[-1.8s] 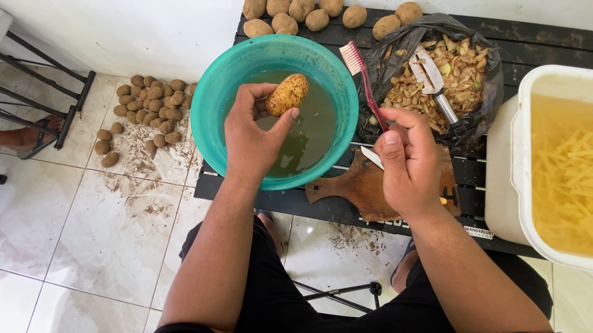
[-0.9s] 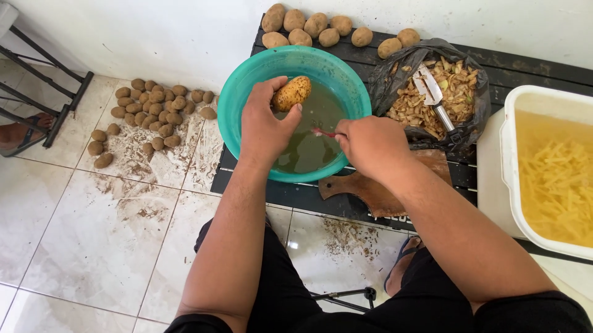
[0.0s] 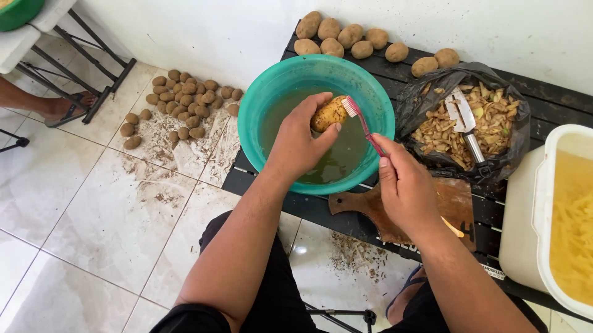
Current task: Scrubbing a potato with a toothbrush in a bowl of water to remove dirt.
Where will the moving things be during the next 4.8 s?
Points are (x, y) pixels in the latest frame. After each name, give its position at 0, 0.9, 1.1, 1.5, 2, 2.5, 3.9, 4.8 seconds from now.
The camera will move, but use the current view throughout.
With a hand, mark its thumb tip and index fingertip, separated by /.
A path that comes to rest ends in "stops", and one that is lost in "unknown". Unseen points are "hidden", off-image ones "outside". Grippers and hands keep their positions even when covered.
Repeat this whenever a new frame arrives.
speckled yellow-brown potato: (330, 114) (336, 117) (335, 117) (336, 116) (337, 118) (338, 118) (315, 106) (331, 114)
pink toothbrush: (369, 135) (363, 143) (374, 135) (373, 136) (375, 133) (370, 137) (362, 147) (371, 137)
left hand: (339, 126)/(331, 95) (345, 133)/(337, 100) (344, 131)/(337, 99) (344, 131)/(338, 100) (344, 132)/(338, 101) (345, 133)/(341, 101) (324, 114)/(312, 97) (339, 127)/(330, 105)
right hand: (386, 157)/(373, 132) (381, 163)/(367, 138) (390, 157)/(379, 131) (391, 156)/(377, 131) (392, 155)/(379, 130) (388, 157)/(373, 134) (368, 150)/(364, 153) (385, 160)/(375, 135)

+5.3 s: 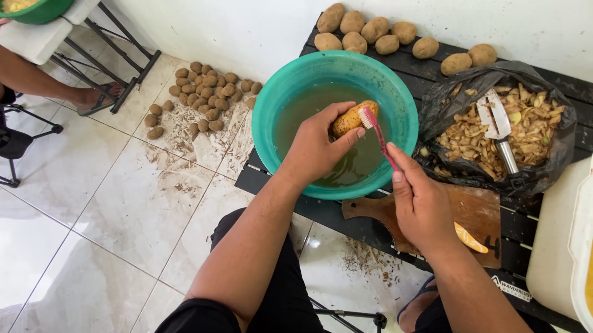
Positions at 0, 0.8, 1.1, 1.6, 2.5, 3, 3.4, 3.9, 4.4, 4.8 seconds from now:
speckled yellow-brown potato: (355, 118) (362, 116) (362, 119) (361, 119) (359, 115) (362, 117) (361, 118) (361, 117) (353, 114) (317, 89)
pink toothbrush: (385, 149) (384, 149) (381, 149) (396, 143) (386, 148) (389, 147) (389, 144) (377, 150) (379, 152) (384, 132)
left hand: (363, 132)/(356, 104) (359, 125)/(357, 107) (360, 125)/(358, 107) (359, 127)/(358, 107) (357, 126)/(353, 104) (362, 129)/(358, 105) (359, 133)/(358, 102) (361, 134)/(359, 102) (353, 131)/(354, 97) (314, 100)/(311, 75)
right hand: (401, 176)/(390, 146) (399, 174)/(387, 143) (398, 175)/(386, 146) (411, 171)/(400, 141) (402, 177)/(390, 148) (407, 173)/(396, 144) (408, 171)/(397, 142) (394, 179)/(382, 150) (394, 179)/(384, 151) (389, 136)/(391, 136)

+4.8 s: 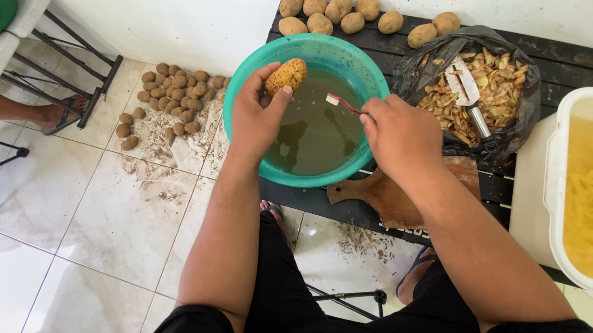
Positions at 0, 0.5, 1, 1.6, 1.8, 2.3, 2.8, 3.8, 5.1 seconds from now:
speckled yellow-brown potato: (286, 77) (306, 95) (338, 103) (337, 101) (337, 102) (338, 102) (337, 105) (338, 102) (337, 98)
pink toothbrush: (359, 113) (365, 119) (363, 132) (372, 124) (366, 129) (366, 127) (375, 121) (363, 128) (373, 122)
left hand: (285, 89)/(278, 64) (304, 107)/(302, 79) (340, 117)/(332, 90) (336, 109)/(330, 88) (335, 106)/(332, 92) (334, 104)/(333, 93) (333, 105)/(333, 94) (332, 103)/(334, 93) (325, 99)/(330, 95)
right hand: (364, 117)/(367, 116) (384, 140)/(372, 114) (381, 155)/(368, 128) (394, 146)/(380, 120) (384, 151)/(371, 126) (385, 151)/(372, 125) (394, 144)/(381, 117) (381, 151)/(369, 125) (391, 147)/(378, 120)

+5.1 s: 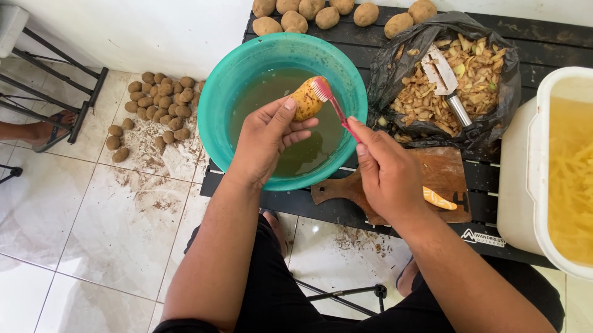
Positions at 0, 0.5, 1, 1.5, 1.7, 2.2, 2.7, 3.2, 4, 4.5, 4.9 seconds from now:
speckled yellow-brown potato: (308, 98) (309, 94) (310, 95) (308, 95) (305, 94) (297, 89) (294, 86) (286, 83) (284, 86) (277, 88) (300, 106)
pink toothbrush: (343, 120) (346, 118) (339, 122) (331, 129) (335, 126) (335, 128) (315, 147) (318, 149) (343, 132) (333, 130) (343, 121)
left hand: (293, 101)/(301, 95) (292, 99)/(301, 90) (294, 101)/(302, 91) (290, 100)/(300, 91) (286, 97)/(296, 88) (274, 95)/(288, 88) (272, 94)/(284, 90) (266, 88)/(281, 86) (284, 105)/(278, 76) (276, 109)/(270, 75) (300, 121)/(299, 88)
right hand: (363, 145)/(348, 118) (368, 141)/(352, 115) (362, 144)/(346, 119) (352, 150)/(337, 126) (357, 148)/(341, 122) (359, 150)/(341, 125) (334, 162)/(318, 145) (339, 160)/(325, 147) (351, 140)/(353, 140) (351, 139)/(342, 131) (370, 147)/(353, 125)

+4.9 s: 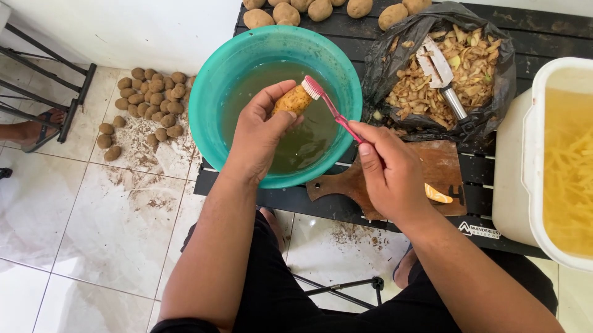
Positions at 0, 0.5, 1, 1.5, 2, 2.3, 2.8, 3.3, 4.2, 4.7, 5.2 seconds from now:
pink toothbrush: (337, 116) (335, 121) (331, 122) (318, 134) (325, 124) (336, 117) (338, 114) (333, 120) (331, 122) (337, 116) (335, 118)
left hand: (294, 117)/(292, 83) (305, 117)/(291, 80) (306, 118)/(288, 72) (301, 120)/(280, 65) (303, 120)/(282, 62) (305, 121)/(275, 59) (304, 120)/(273, 58) (303, 119)/(274, 58) stops
right hand: (366, 142)/(347, 120) (357, 149)/(340, 122) (353, 150)/(334, 122) (342, 159)/(322, 132) (352, 150)/(334, 123) (357, 143)/(346, 117) (359, 141)/(348, 114) (356, 145)/(342, 120) (351, 149)/(339, 123) (359, 143)/(348, 117) (357, 144)/(345, 120)

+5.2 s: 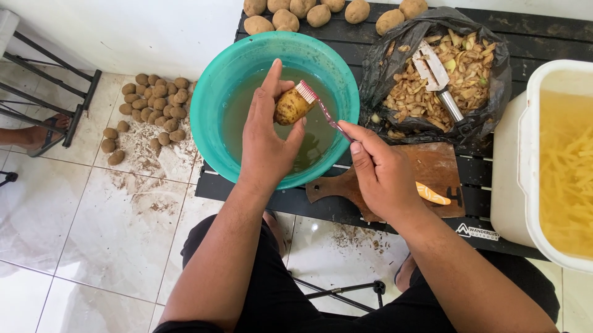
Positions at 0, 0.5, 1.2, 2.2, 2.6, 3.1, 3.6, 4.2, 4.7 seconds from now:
speckled yellow-brown potato: (294, 105) (293, 105) (293, 103) (295, 104) (293, 104) (294, 104) (294, 107) (266, 102) (271, 109)
pink toothbrush: (332, 121) (331, 121) (325, 126) (334, 119) (324, 123) (323, 125) (340, 116) (310, 150) (335, 114)
left hand: (301, 121)/(275, 65) (300, 120)/(275, 65) (299, 119)/(273, 64) (301, 120)/(275, 65) (300, 119)/(275, 65) (300, 120)/(273, 63) (305, 121)/(270, 65) (287, 104)/(267, 75) (299, 110)/(274, 92)
right hand: (353, 146)/(342, 123) (353, 146)/(341, 123) (346, 153)/(334, 128) (355, 143)/(343, 120) (348, 149)/(337, 124) (345, 152)/(334, 127) (360, 139)/(349, 117) (315, 148)/(312, 152) (369, 138)/(349, 120)

